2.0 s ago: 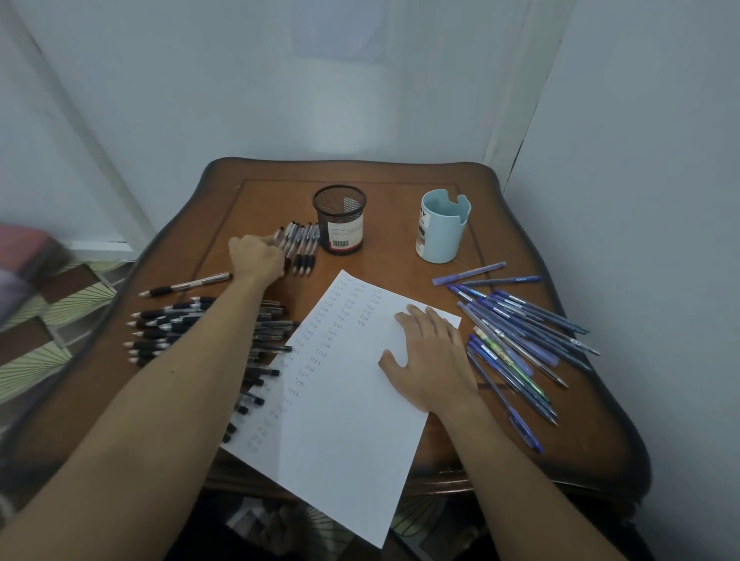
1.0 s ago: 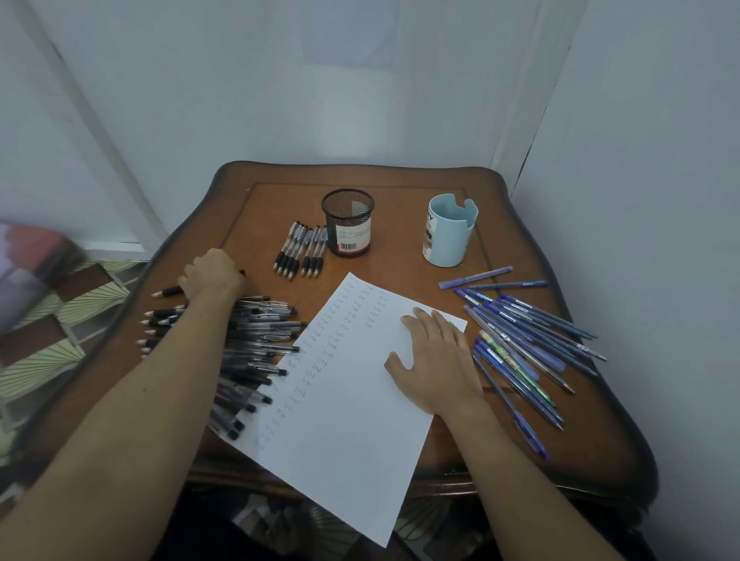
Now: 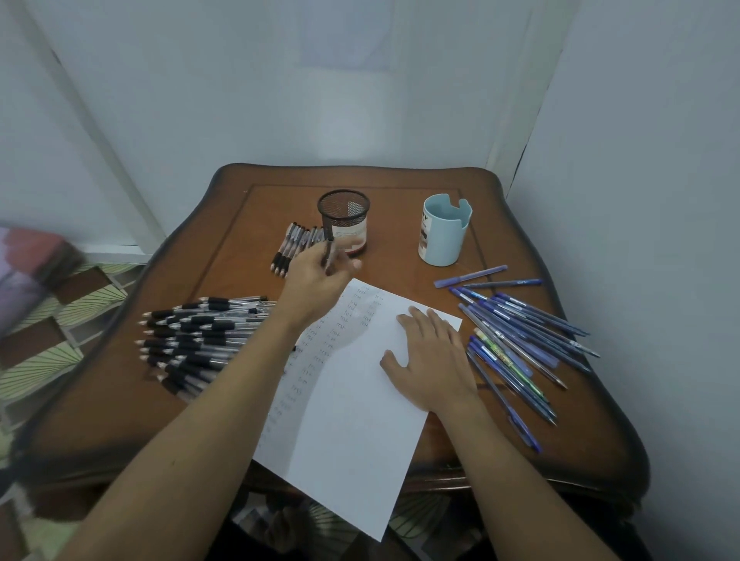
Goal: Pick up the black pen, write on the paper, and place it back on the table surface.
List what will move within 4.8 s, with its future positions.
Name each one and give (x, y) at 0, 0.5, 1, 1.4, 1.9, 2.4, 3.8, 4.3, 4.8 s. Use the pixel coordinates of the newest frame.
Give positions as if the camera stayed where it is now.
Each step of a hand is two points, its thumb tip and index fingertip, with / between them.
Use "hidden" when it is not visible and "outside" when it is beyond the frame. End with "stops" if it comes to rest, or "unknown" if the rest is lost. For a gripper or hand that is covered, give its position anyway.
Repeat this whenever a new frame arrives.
black-grip clear pen: (330, 256) (340, 286) (330, 280) (333, 280) (337, 283) (337, 283) (266, 241) (278, 242) (275, 250)
left hand: (355, 256)/(361, 249) (376, 286)/(367, 293) (343, 308)/(336, 307) (343, 308)/(338, 308) (348, 308)/(344, 307) (350, 311)/(345, 308) (268, 263)/(262, 255) (278, 270)/(278, 240) (295, 280)/(303, 280)

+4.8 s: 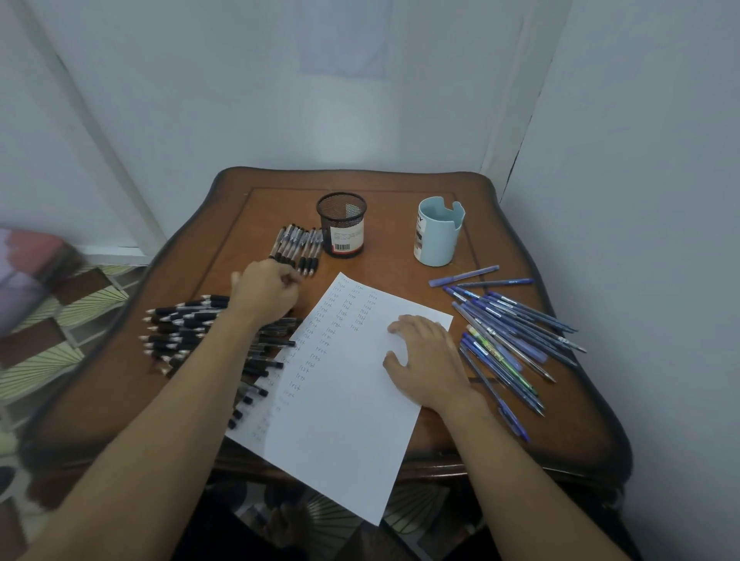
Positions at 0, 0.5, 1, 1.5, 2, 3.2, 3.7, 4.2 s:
black-grip clear pen: hidden (256, 313) (293, 280) (338, 278) (345, 287) (331, 285) stops
left hand: (294, 278)/(302, 278) (291, 312)/(296, 311) (317, 269)/(306, 288) (342, 277)/(358, 275) (373, 280)/(372, 292) (342, 309)/(334, 310) (344, 310)/(334, 311) (346, 313)/(339, 311)

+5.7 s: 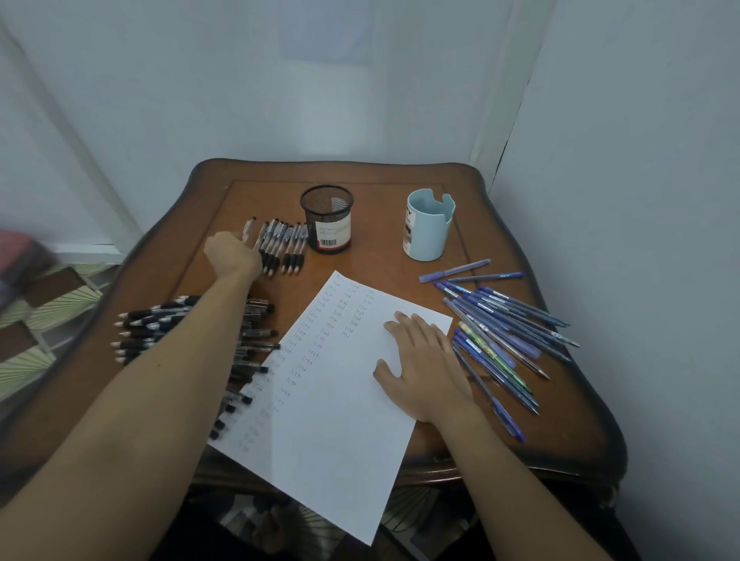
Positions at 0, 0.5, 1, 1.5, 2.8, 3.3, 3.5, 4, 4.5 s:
black-grip clear pen: hidden hidden hidden (240, 299) (325, 287) (315, 300) (307, 287) (314, 290) (315, 291)
left hand: (248, 257)/(240, 243) (252, 257)/(254, 254) (269, 276)/(270, 276) (267, 296)/(271, 293) (322, 254)/(350, 285) (345, 306)/(341, 311) (325, 317)/(318, 318) stops

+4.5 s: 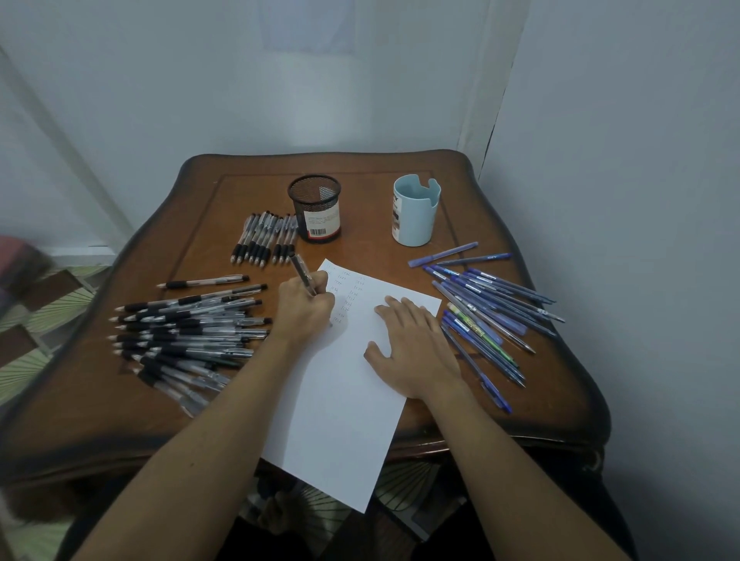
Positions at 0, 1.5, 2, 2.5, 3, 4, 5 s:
black-grip clear pen: (305, 278) (312, 271) (264, 230) (263, 226) hidden hidden hidden
black-grip clear pen: (203, 281) (203, 281) (203, 281) (203, 281) (203, 281) (275, 250) (310, 294)
left hand: (317, 305)/(312, 306) (310, 248)/(326, 258) (268, 230)/(273, 227) (282, 249)/(275, 241) (255, 249)/(253, 232) (292, 229)/(288, 265) (345, 287)/(339, 290)

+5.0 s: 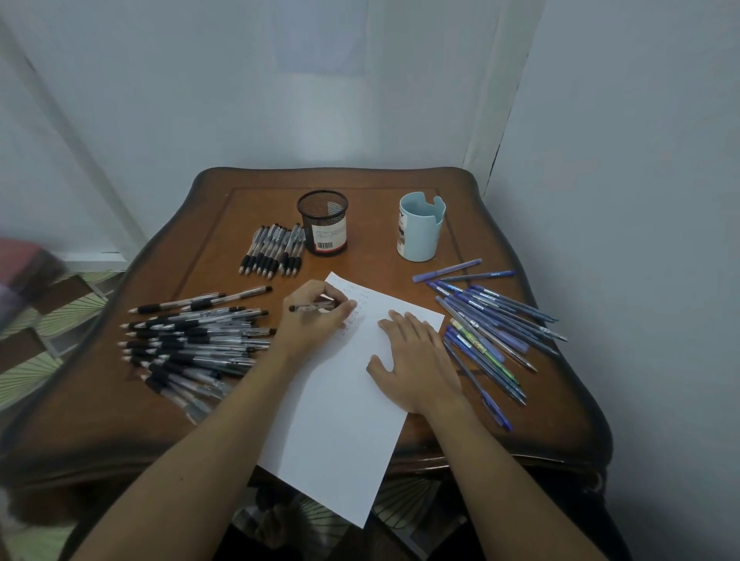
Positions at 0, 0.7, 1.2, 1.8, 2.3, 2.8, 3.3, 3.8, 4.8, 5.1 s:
black-grip clear pen: (316, 307) (304, 294) (305, 294) (309, 299) (302, 296) (305, 279) (267, 242) (268, 242) hidden hidden
left hand: (350, 300)/(344, 304) (317, 320)/(311, 321) (319, 323)/(311, 323) (323, 323)/(316, 325) (324, 321)/(320, 321) (305, 254)/(324, 273) (271, 233)/(277, 250) (273, 263)/(273, 248) (259, 269)/(259, 268) (255, 295)/(253, 293)

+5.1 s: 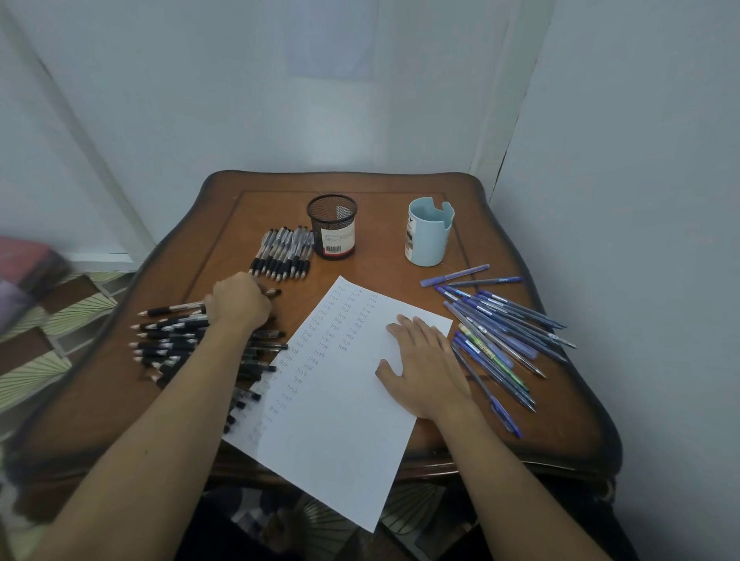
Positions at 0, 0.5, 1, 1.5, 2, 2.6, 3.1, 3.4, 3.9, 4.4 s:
black-grip clear pen: (239, 301) (300, 271) (322, 287) (327, 319) (323, 309) (330, 311) (333, 313) (335, 314) (341, 309) (322, 286)
left hand: (264, 297)/(261, 296) (314, 257)/(309, 277) (325, 275)/(337, 268) (355, 306)/(348, 306) (325, 328)/(319, 327) (326, 331)/(324, 331) (331, 334)/(326, 332) (333, 334)/(328, 333) (331, 278)/(337, 288) (301, 262)/(321, 279)

